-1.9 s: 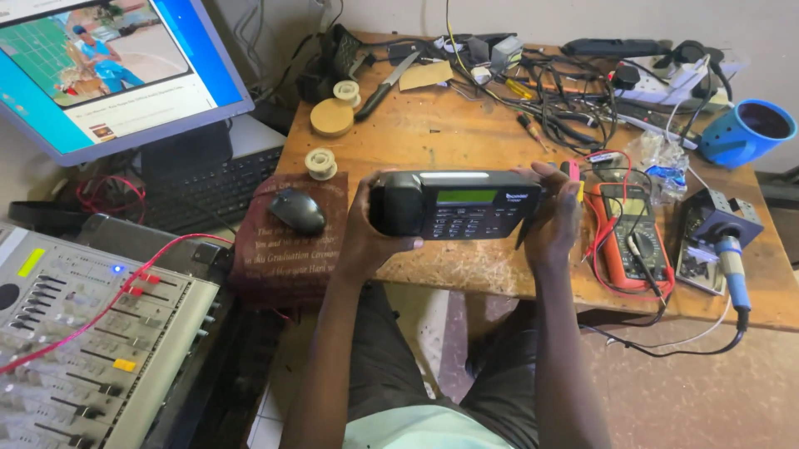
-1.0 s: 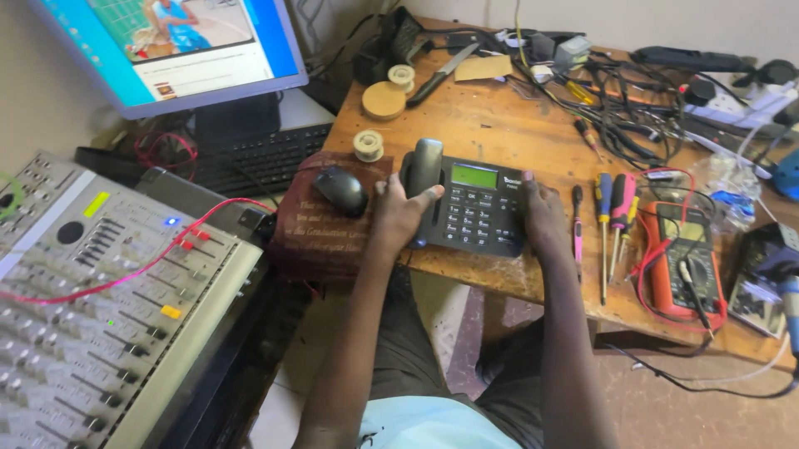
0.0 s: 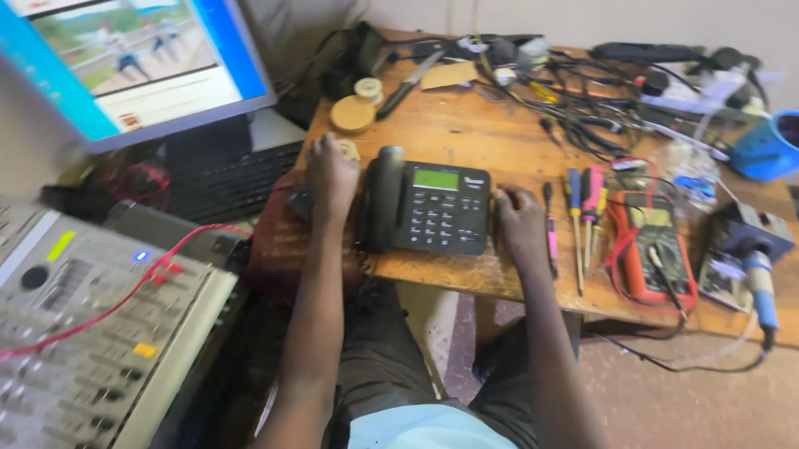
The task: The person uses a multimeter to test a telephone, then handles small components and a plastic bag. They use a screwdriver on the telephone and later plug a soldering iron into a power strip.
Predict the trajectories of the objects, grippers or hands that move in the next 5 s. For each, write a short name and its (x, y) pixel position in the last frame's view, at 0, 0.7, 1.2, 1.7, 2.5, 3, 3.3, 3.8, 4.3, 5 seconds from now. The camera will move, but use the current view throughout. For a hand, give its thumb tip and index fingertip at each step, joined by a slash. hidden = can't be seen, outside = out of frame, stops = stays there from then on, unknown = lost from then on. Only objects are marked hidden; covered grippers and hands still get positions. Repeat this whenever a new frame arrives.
white solder wire spool: (346, 151) (510, 194) (519, 190) (533, 189) (523, 224) (513, 206) (505, 207) (501, 184) (459, 104) (441, 110)
left hand: (350, 160)/(333, 138) (515, 213)/(512, 170) (538, 210)/(505, 181) (529, 187)/(537, 186) (510, 199)/(533, 229) (531, 222)/(514, 191) (522, 223)/(504, 199) (512, 195)/(509, 167) (471, 102)/(447, 78) (497, 135)/(487, 99)
right hand: (497, 195)/(497, 189) (539, 189)/(538, 173) (550, 206)/(539, 201) (543, 212)/(544, 207) (512, 245)/(535, 200) (502, 222)/(528, 178) (498, 221)/(524, 184) (499, 203)/(527, 159) (507, 181)/(520, 160) (498, 185)/(518, 167)

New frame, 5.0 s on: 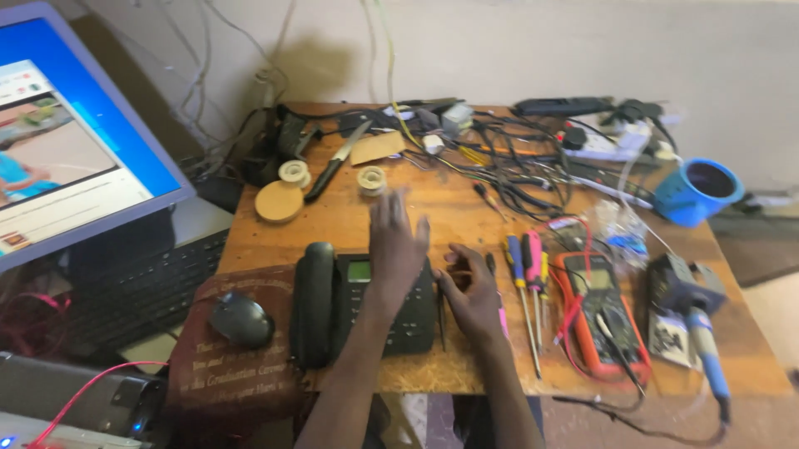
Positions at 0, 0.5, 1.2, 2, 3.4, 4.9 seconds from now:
blue-handled soldering iron: (707, 353) (707, 353) (707, 353) (720, 359) (736, 352) (749, 352)
left hand: (425, 220)/(408, 185) (453, 271)/(450, 251) (517, 316)/(518, 304) (672, 315)/(664, 307) (669, 314)/(657, 310) (674, 319)/(667, 317)
right hand: (433, 270)/(452, 247) (451, 272)/(448, 255) (529, 343)/(531, 330) (745, 402)/(702, 390) (763, 372)/(767, 365) (771, 371)/(771, 362)

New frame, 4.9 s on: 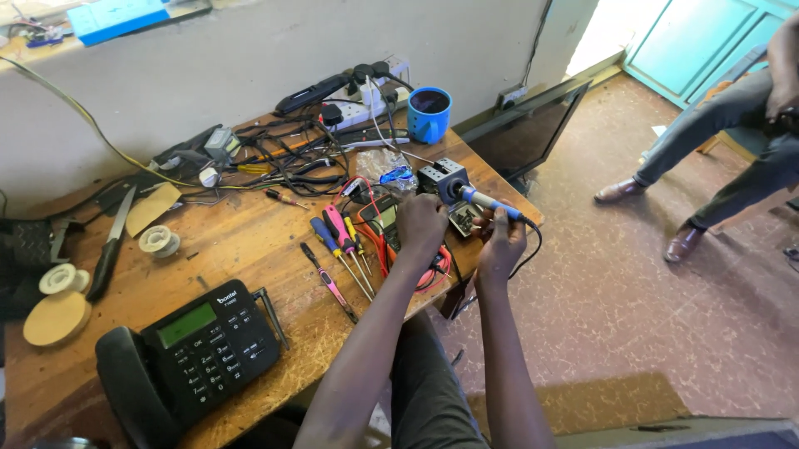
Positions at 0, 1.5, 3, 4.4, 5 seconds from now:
left hand: (445, 209)/(444, 211) (393, 264)/(381, 242) (395, 255)/(394, 237) (347, 287)/(343, 273) (326, 147)/(329, 142)
right hand: (501, 208)/(502, 202) (415, 262)/(418, 251) (408, 248)/(411, 240) (333, 256)/(328, 249) (320, 253)/(318, 245)

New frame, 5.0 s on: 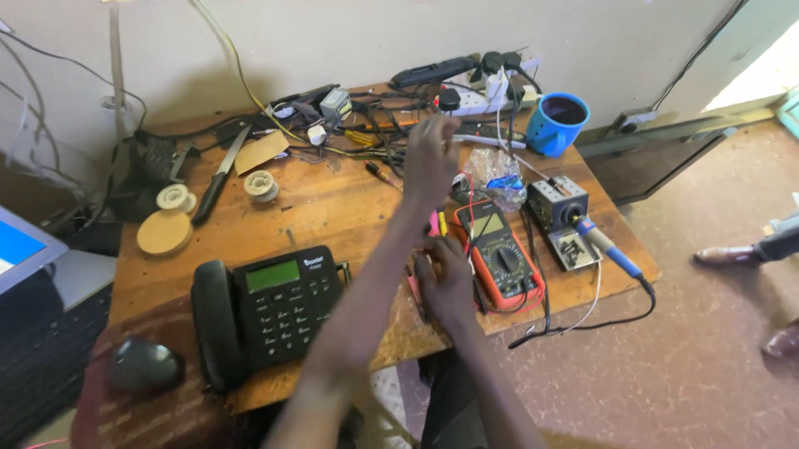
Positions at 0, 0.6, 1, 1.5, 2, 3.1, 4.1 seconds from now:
black power cable with barrel plug: hidden hidden hidden hidden hidden (477, 61) (482, 28)
left hand: (452, 140)/(457, 136) (449, 110)/(450, 102) (447, 91)/(455, 93) (459, 80)/(463, 75) (471, 72)/(477, 65) (474, 78)/(475, 67) (456, 87)/(460, 80)
right hand: (418, 252)/(418, 242) (457, 122)/(465, 112) (454, 100)/(461, 98) (450, 112)/(456, 108) (459, 94)/(471, 81) (483, 54)/(485, 59) (487, 29)/(483, 23)

